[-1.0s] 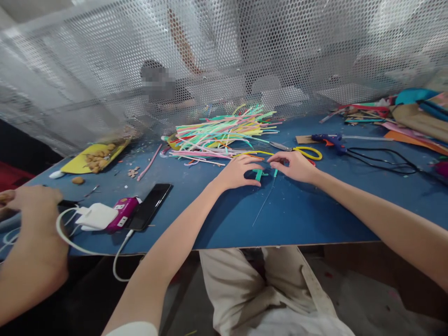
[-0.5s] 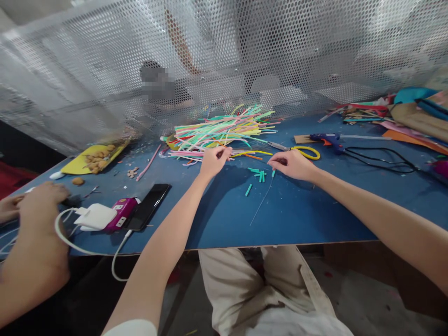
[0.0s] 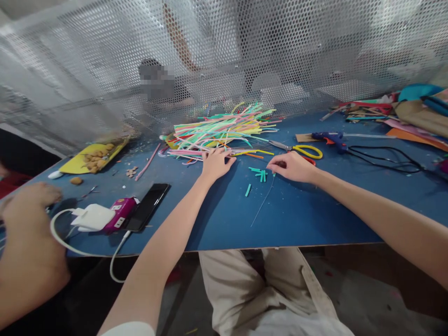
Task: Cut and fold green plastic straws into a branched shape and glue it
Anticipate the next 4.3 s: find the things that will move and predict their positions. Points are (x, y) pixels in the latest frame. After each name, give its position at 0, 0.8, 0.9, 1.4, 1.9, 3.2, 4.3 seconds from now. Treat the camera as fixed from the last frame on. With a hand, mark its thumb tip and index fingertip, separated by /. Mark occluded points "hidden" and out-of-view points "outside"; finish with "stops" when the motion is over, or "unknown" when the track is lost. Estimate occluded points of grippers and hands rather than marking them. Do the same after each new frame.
short green piece: (248, 190) (248, 190) (248, 190) (248, 188) (252, 172) hidden (266, 169)
left hand: (234, 157)/(232, 153) (263, 166)/(260, 159) (264, 167)/(260, 161) (248, 192)/(244, 191) (251, 177)/(250, 177) (264, 176)/(265, 176) (265, 169)/(264, 158)
right hand: (271, 168)/(269, 170) (265, 165)/(262, 162) (264, 168)/(262, 164) (268, 161)/(268, 160) (266, 164)/(267, 155) (274, 164)/(266, 162) (266, 163)/(266, 153)

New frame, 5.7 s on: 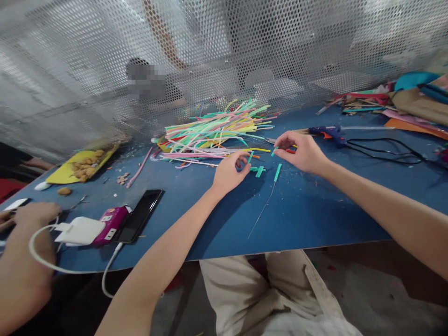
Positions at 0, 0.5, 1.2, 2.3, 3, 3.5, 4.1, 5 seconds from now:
short green piece: (273, 152) (273, 157) (276, 148) (267, 163) (267, 168) (270, 172) stops
left hand: (248, 166)/(249, 156) (279, 187)/(279, 178) (261, 175)/(262, 173) (264, 169)/(264, 164) (263, 169)/(262, 167) (265, 176)/(263, 173) stops
right hand: (275, 153)/(276, 150) (278, 158)/(278, 157) (281, 147)/(282, 146) (271, 163)/(270, 163) (272, 170)/(267, 167) (275, 172)/(272, 170) stops

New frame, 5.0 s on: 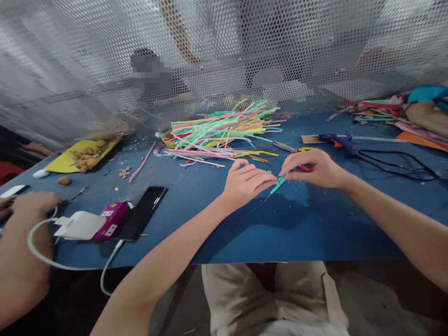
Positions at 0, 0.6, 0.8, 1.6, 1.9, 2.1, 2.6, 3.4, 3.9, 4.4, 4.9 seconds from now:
short green piece: (281, 179) (284, 172) (282, 177) (286, 180) (284, 185) (286, 184) (299, 194) stops
left hand: (276, 183)/(273, 179) (274, 180)/(272, 178) (274, 183)/(273, 180) (276, 185)/(274, 182) (279, 185)/(276, 182) (278, 183)/(275, 180) (268, 181)/(264, 179) (271, 180)/(270, 173) (267, 176)/(262, 174) (271, 174)/(270, 171) (270, 171)/(269, 171)
right hand: (288, 180)/(283, 178) (292, 174)/(285, 166) (285, 181)/(279, 181) (292, 184)/(285, 179) (286, 183)/(284, 185) (288, 180)/(286, 182) (290, 176)/(288, 176) (277, 175)/(275, 175) (277, 170)/(276, 169) (279, 172)/(277, 170) (281, 169)/(286, 171)

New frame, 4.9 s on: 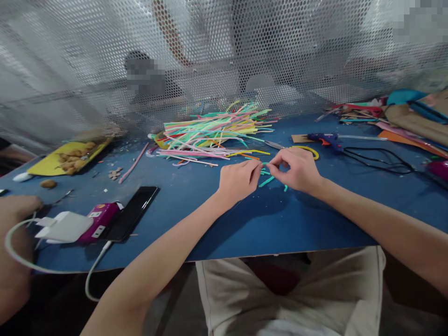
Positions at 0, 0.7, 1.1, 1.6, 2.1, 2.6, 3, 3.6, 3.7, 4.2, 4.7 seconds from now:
short green piece: (265, 164) (267, 167) (264, 163) (267, 166) (266, 168) (271, 174) (269, 172) stops
left hand: (260, 167)/(259, 168) (262, 169)/(261, 169) (257, 163)/(261, 164) (266, 166)/(266, 175) (265, 168)/(263, 169) (268, 175)/(267, 175) (264, 173)/(262, 173) (264, 174)/(262, 169) (265, 176)/(262, 168) (260, 173)/(254, 167) (265, 176)/(262, 174)
right hand: (270, 165)/(275, 167) (273, 169)/(275, 173) (274, 167)/(272, 166) (272, 168)/(270, 166) (270, 170)/(268, 167) (275, 178)/(276, 173) (278, 169)/(279, 167) (269, 173)/(267, 172) (269, 174)/(267, 174) (271, 172)/(271, 171) (268, 175)/(268, 174)

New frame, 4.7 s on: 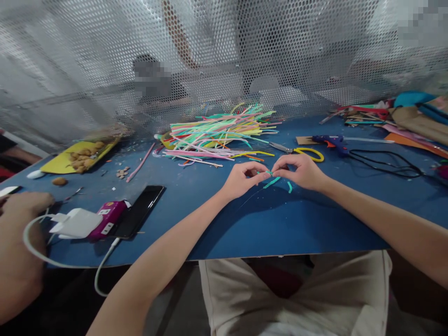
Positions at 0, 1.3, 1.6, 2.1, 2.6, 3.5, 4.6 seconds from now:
short green piece: (271, 174) (271, 173) (270, 173) (270, 174) (283, 164) (287, 186) (287, 186)
left hand: (270, 177)/(267, 175) (267, 169)/(266, 172) (263, 168)/(261, 170) (263, 168)/(262, 171) (270, 180)/(267, 176) (260, 173)/(262, 171) (256, 170)/(260, 167)
right hand: (273, 176)/(273, 175) (274, 178)/(275, 176) (278, 176)/(279, 175) (274, 181)/(271, 176) (290, 163)/(287, 163) (284, 168)/(280, 168) (273, 169)/(272, 169)

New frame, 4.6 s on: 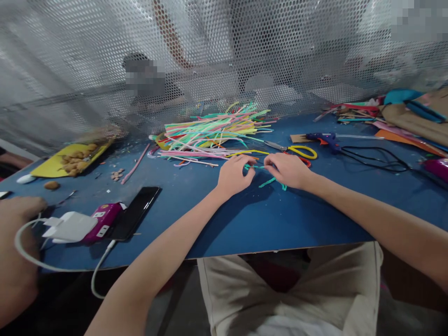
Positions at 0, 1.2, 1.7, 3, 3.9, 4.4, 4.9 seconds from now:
left hand: (251, 169)/(255, 166) (254, 167)/(256, 167) (258, 168)/(257, 168) (256, 171)/(254, 174) (257, 172)/(256, 174) (257, 171)/(265, 165) (258, 169)/(261, 166)

